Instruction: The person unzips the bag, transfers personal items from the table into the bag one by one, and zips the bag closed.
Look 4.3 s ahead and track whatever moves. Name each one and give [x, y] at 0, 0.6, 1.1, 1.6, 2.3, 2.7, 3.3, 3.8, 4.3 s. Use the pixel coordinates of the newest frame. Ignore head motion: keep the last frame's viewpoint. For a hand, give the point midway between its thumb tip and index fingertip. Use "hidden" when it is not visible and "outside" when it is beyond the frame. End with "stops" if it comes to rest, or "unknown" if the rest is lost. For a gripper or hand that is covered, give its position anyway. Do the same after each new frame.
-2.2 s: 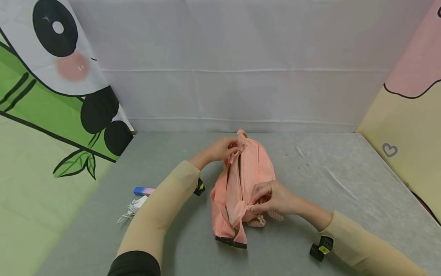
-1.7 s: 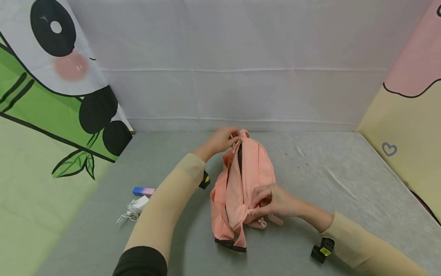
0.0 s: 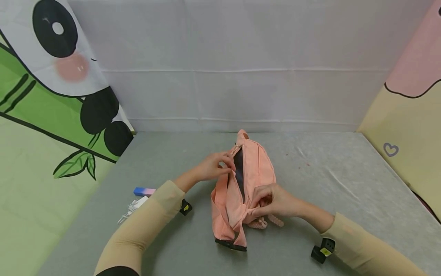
left hand: [228, 171] [226, 169] [226, 169] [226, 169] [219, 166] [212, 165] [210, 168] [218, 169] [210, 164]
right hand: [245, 211] [243, 180] [239, 177] [247, 183] [249, 172] [257, 166] [258, 166] [254, 166] [253, 167]

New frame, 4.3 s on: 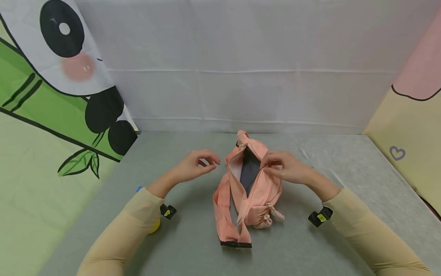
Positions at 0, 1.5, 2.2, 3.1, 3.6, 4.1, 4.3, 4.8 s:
blue and pink gradient tube: [140, 189] [145, 192] [148, 189] [202, 164] [230, 160] [242, 168] [243, 176] [238, 184]
left hand: [212, 166] [143, 193] [146, 190] [199, 165] [226, 160] [236, 168] [238, 175] [237, 177]
right hand: [255, 170] [252, 174] [252, 174] [251, 174] [252, 174] [250, 174] [249, 175] [248, 177]

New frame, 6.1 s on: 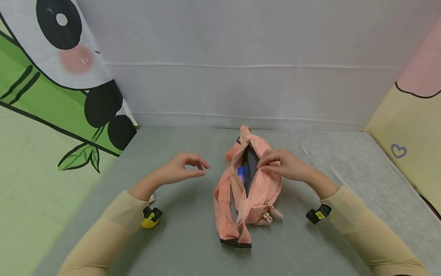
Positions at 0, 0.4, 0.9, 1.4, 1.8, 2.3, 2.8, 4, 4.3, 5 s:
white charger with cable: [150, 199] [150, 199] [150, 199] [150, 199] [135, 204] [141, 195] [175, 178] [230, 160] [240, 153] [245, 148]
left hand: [202, 171] [180, 180] [153, 186] [141, 196] [142, 202] [147, 193] [179, 176] [230, 159] [238, 152] [244, 147]

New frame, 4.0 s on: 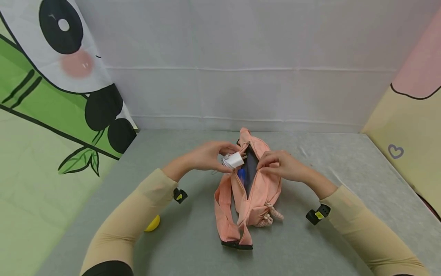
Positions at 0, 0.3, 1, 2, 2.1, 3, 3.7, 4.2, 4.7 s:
white charger with cable: [232, 161] [241, 154] [245, 149] [244, 170] stops
left hand: [231, 161] [238, 154] [244, 149] [241, 169] [241, 169] [196, 177] [160, 203] [151, 220] [148, 224]

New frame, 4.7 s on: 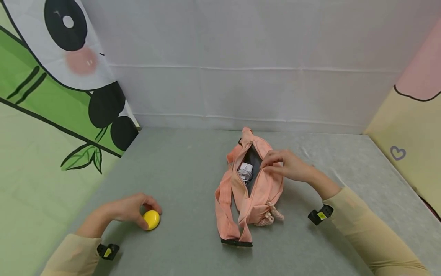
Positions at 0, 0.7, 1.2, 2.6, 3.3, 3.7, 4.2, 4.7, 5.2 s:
round yellow case: [151, 220] [173, 195] [202, 171] [249, 168] [249, 176] stops
left hand: [150, 221] [171, 196] [201, 172] [244, 166] [247, 174] [246, 172] [241, 157] [243, 144] [245, 146]

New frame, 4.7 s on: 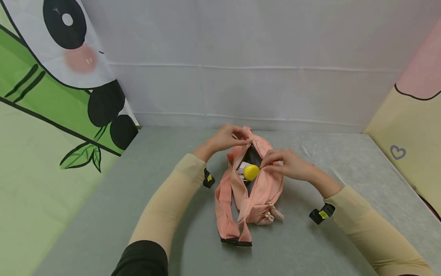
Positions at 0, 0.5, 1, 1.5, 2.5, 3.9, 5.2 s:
left hand: [243, 142] [245, 144] [244, 141] [242, 141] [244, 143] [239, 193] [243, 222]
right hand: [256, 169] [256, 170] [255, 169] [256, 146] [248, 140] [252, 141] [254, 141]

